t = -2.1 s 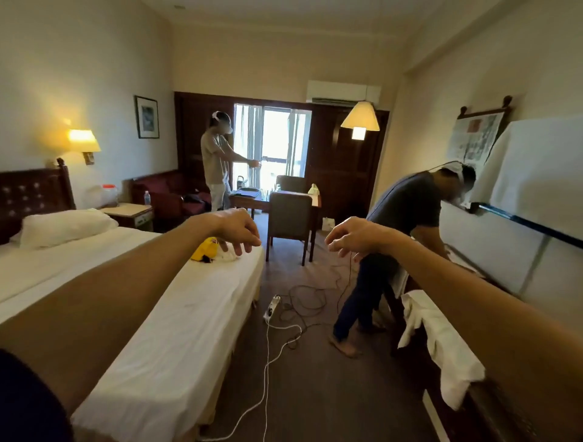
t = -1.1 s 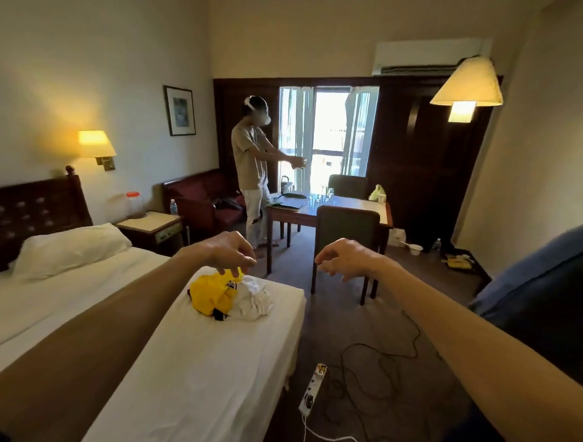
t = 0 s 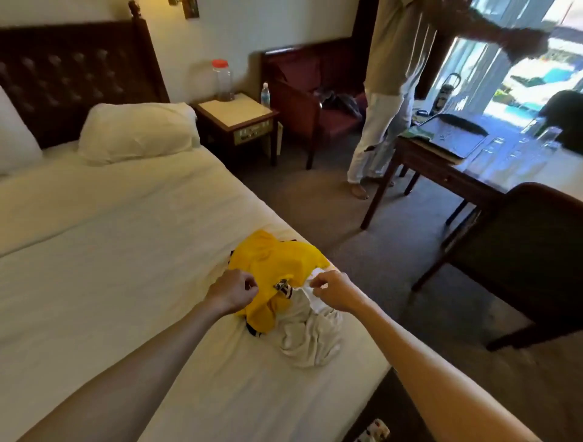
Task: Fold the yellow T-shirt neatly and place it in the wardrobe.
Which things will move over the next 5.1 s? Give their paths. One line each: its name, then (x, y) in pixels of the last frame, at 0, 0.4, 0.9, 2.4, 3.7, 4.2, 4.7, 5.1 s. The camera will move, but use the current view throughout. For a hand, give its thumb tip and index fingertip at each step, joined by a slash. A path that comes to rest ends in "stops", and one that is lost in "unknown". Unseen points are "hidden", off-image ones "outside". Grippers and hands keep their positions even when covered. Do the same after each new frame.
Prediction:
yellow T-shirt: (271, 266) (271, 266) (270, 271) outside outside outside outside outside
left hand: (257, 287)/(257, 293) (269, 306)/(265, 304) (262, 300)/(257, 297) unknown
right hand: (314, 288)/(311, 287) (297, 291)/(292, 283) (298, 274)/(297, 275) unknown

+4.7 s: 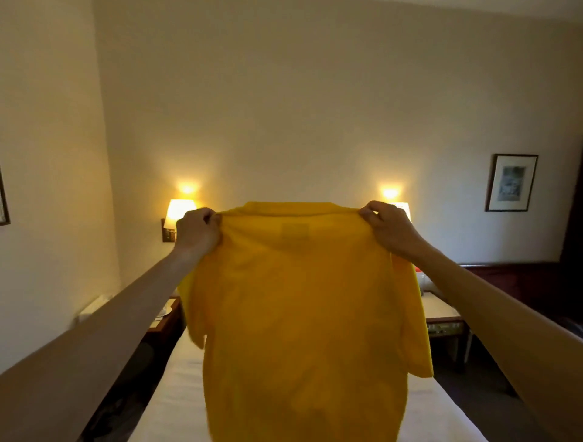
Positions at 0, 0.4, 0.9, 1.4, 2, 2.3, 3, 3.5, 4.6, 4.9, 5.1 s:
yellow T-shirt: (303, 333) (290, 437) (184, 423) outside outside outside outside outside outside outside outside
left hand: (213, 215)/(219, 225) (196, 325)/(199, 323) (161, 281)/(166, 283) (319, 387)/(320, 392) outside outside outside outside outside outside outside
right hand: (363, 208)/(360, 217) (332, 318)/(329, 328) (246, 384)/(233, 390) outside outside outside outside outside outside outside outside

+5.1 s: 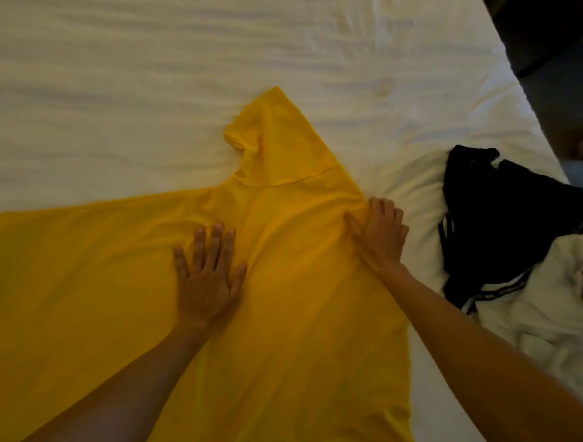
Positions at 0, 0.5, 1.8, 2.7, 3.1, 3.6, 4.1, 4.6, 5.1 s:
yellow T-shirt: (196, 314) (195, 320) (214, 333) (219, 332) stops
left hand: (240, 267)/(227, 236) (238, 265)/(224, 232) (301, 438)/(283, 382) outside (163, 384)/(165, 337) (141, 283)/(128, 247) (169, 267)/(169, 227) (152, 323)/(150, 282) (191, 413)/(189, 368)
right hand: (350, 213)/(371, 204) (385, 233)/(396, 236) outside outside/(258, 408) (237, 318)/(242, 279) (231, 319)/(244, 267) (233, 317)/(245, 266) (230, 313)/(244, 263) (238, 327)/(253, 281)

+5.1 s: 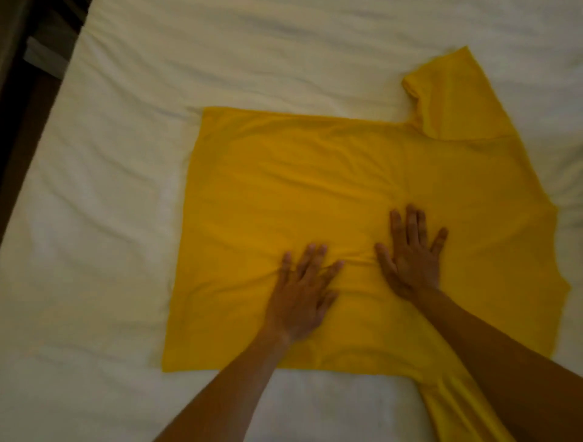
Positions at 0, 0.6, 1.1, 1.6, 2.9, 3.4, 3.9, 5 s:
yellow T-shirt: (364, 242) (364, 242) (364, 242) (359, 223) (368, 216) (371, 219) (368, 217) (356, 213)
left hand: (333, 293)/(337, 260) (264, 317)/(237, 286) (286, 364)/(291, 326) (303, 274)/(295, 283) (231, 280)/(243, 270) (205, 249)/(189, 272) (180, 242)/(175, 247) (402, 302)/(404, 274)
right hand: (379, 244)/(396, 213) (405, 353)/(417, 316) outside/(458, 401) (506, 273)/(485, 249) (344, 308)/(355, 270) (346, 300)/(353, 266) (364, 271)/(364, 240) (483, 308)/(487, 277)

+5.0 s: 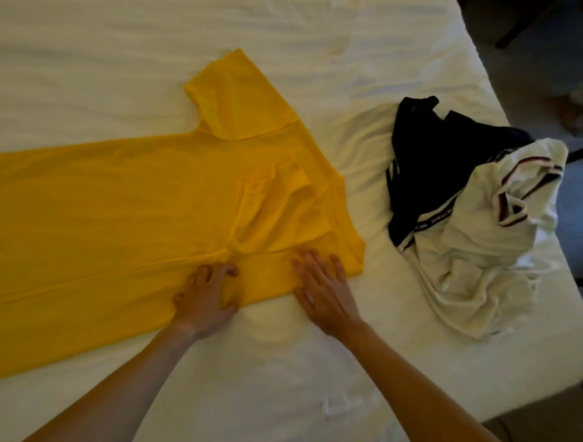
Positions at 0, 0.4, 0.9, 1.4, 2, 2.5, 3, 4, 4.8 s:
left hand: (236, 303)/(234, 275) (243, 261)/(227, 266) (253, 189)/(255, 188) (252, 279)/(276, 265) (255, 279)/(273, 257) (222, 258)/(214, 236) (261, 228)/(256, 247) (213, 249)/(205, 262) (168, 216)/(171, 214)
right hand: (299, 284)/(298, 255) (290, 262)/(303, 230) (289, 254)/(307, 226) (331, 240)/(326, 238) (313, 243)/(309, 245) (321, 271)/(309, 277) (314, 285)/(318, 281) (324, 294)/(326, 290) (263, 212)/(260, 190)

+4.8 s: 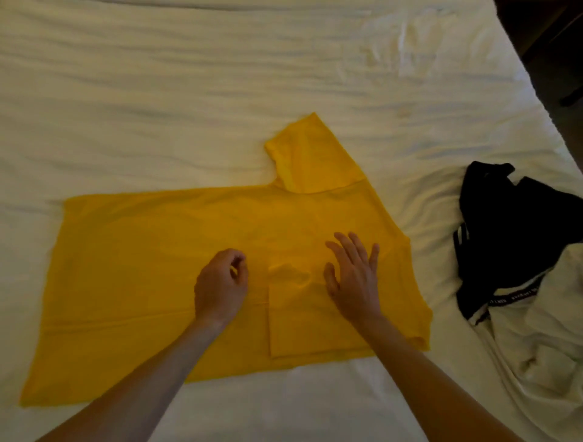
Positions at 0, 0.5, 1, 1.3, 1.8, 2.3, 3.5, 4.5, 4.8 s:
yellow T-shirt: (237, 278) (244, 272) (225, 286) (228, 298) (258, 298) (250, 297) (245, 304) (233, 299) (234, 300)
left hand: (242, 262)/(244, 261) (244, 203)/(247, 180) (247, 242)/(247, 240) (245, 286)/(250, 276) (149, 262)/(160, 243) (48, 290)/(59, 284) (338, 214)/(313, 210) (287, 259)/(278, 290) (290, 261)/(289, 247)
right hand: (329, 267)/(328, 245) (330, 174)/(350, 148) (362, 222)/(364, 218) (354, 295)/(372, 267) (247, 290)/(240, 256) (263, 278)/(261, 275) (305, 323)/(312, 292) (370, 264)/(370, 251) (370, 257)/(371, 251)

